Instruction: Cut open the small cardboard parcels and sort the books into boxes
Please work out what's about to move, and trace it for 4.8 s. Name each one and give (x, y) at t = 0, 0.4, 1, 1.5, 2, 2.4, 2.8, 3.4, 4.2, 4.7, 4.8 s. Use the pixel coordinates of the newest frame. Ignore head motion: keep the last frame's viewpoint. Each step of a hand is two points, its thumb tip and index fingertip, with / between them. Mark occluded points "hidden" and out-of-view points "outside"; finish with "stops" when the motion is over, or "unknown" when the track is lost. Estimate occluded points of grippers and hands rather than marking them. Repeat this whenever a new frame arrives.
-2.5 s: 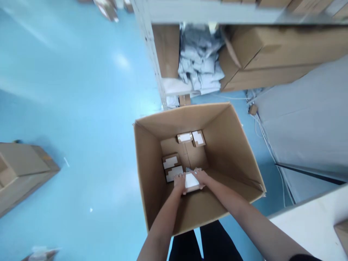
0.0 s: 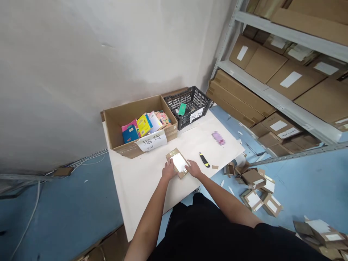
small cardboard parcel with white label: (178, 162) (178, 163) (184, 164) (182, 164) (181, 164) (183, 163) (186, 164) stops
black and yellow utility knife: (204, 159) (202, 159) (189, 153) (181, 159) (185, 164) (196, 172) (201, 161) (196, 155) (200, 159) (202, 163) (203, 165)
left hand: (178, 173)/(173, 159) (177, 172)/(172, 157) (184, 176)/(176, 160) (185, 175)/(177, 161) (185, 175)/(177, 161) (186, 173)/(177, 160) (190, 172)/(181, 163) (191, 173)/(182, 171) (192, 170)/(186, 162) stops
right hand: (186, 166)/(187, 160) (205, 164)/(205, 157) (192, 157)/(189, 148) (184, 162)/(179, 157) (187, 175)/(183, 163) (202, 181)/(195, 173) (200, 166)/(202, 157) (196, 157)/(196, 152) (201, 159)/(202, 161) (204, 164)/(204, 165) (205, 165)/(206, 166)

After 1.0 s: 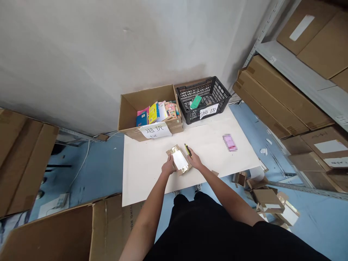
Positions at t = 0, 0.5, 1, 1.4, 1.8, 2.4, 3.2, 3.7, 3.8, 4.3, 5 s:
black and yellow utility knife: (189, 151) (179, 154) (182, 160) (190, 171) (200, 162) (196, 155) (199, 160) (200, 164) (201, 167) (195, 153) (199, 157)
left hand: (177, 171)/(174, 154) (178, 171)/(174, 155) (177, 171)/(174, 155) (179, 170)/(175, 154) (183, 170)/(178, 159) (184, 171)/(177, 166) (186, 169)/(183, 159) (186, 169)/(183, 159) (186, 169)/(183, 159) (175, 170)/(174, 161) (181, 172)/(181, 159)
right hand: (189, 156)/(189, 146) (179, 159)/(176, 152) (178, 172)/(179, 159) (191, 183)/(187, 172) (195, 167)/(200, 159) (193, 157)/(196, 152) (198, 161)/(200, 163) (200, 167)/(201, 168) (201, 168)/(202, 169) (187, 158)/(194, 154) (192, 165)/(198, 159)

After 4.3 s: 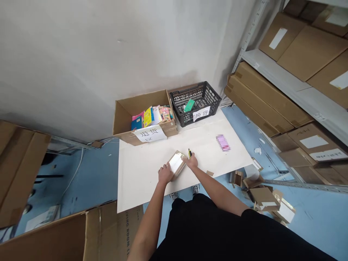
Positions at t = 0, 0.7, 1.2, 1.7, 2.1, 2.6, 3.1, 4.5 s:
black and yellow utility knife: (190, 154) (193, 158) (194, 159) (193, 158) (193, 160) (195, 159) hidden (188, 153)
left hand: (171, 171)/(169, 163) (177, 173)/(176, 160) (179, 169)/(177, 161) (179, 169)/(177, 161) (179, 169)/(177, 161) (178, 169)/(177, 161) (179, 169)/(177, 161) (175, 173)/(174, 166)
right hand: (182, 159)/(189, 155) (187, 166)/(193, 160) (193, 158)/(193, 154) (194, 160)/(191, 155) (195, 163)/(192, 158) (196, 162)/(194, 157) unknown

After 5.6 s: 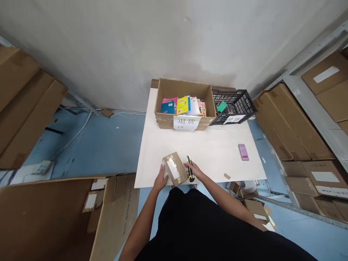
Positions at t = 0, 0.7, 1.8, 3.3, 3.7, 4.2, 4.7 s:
small cardboard parcel with white label: (175, 169) (187, 160) (192, 156) (186, 157) (186, 157) (189, 157) (190, 158)
black and yellow utility knife: (190, 169) (197, 162) (196, 154) (204, 164) (204, 166) (200, 165) (205, 156)
left hand: (169, 174)/(164, 163) (186, 172)/(185, 152) (192, 170)/(192, 150) (187, 164)/(187, 156) (187, 164)/(187, 156) (183, 158)/(184, 150) (185, 160)/(191, 155)
right hand: (187, 162)/(185, 163) (196, 156)/(195, 157) (189, 159)/(193, 156) (201, 160)/(203, 164) (201, 162)/(202, 166) (195, 164)/(199, 165) (198, 154)/(203, 154)

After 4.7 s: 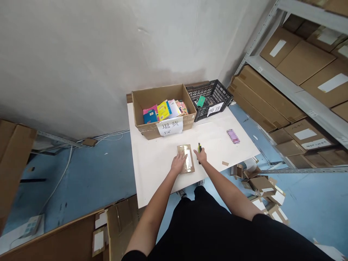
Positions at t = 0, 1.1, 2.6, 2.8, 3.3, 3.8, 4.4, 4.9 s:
small cardboard parcel with white label: (186, 159) (182, 159) (184, 155) (187, 157) (196, 159) (197, 158) stops
black and yellow utility knife: (200, 152) (200, 156) (219, 147) stops
left hand: (181, 163)/(186, 155) (186, 165)/(186, 156) (182, 156)/(176, 150) (187, 158)/(177, 153) (195, 159)/(187, 154) (193, 159)/(192, 159) (190, 159)/(187, 156) (198, 165)/(199, 164)
right hand: (192, 152)/(197, 151) (199, 155)/(199, 157) unknown

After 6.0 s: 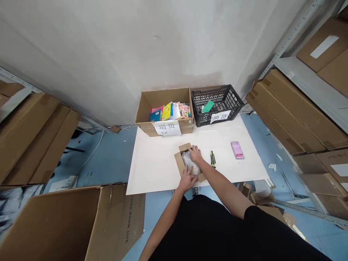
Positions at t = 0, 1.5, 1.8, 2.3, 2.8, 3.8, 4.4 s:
small cardboard parcel with white label: (190, 164) (190, 162) (191, 160) (162, 158) (158, 160) stops
clear bubble wrap: (190, 163) (188, 165) (188, 162) (190, 158) (192, 157) (195, 159) (197, 159)
left hand: (197, 178)/(197, 177) (187, 177)/(189, 177) (185, 174)/(187, 174) (157, 174)/(160, 171) (172, 176)/(176, 168) (173, 175)/(173, 169) (189, 168)/(189, 166)
right hand: (190, 155)/(187, 146) (188, 166)/(186, 159) (191, 160)/(188, 159) (191, 155)/(187, 148) (191, 169)/(187, 162) (192, 170)/(189, 162) (197, 177)/(191, 170)

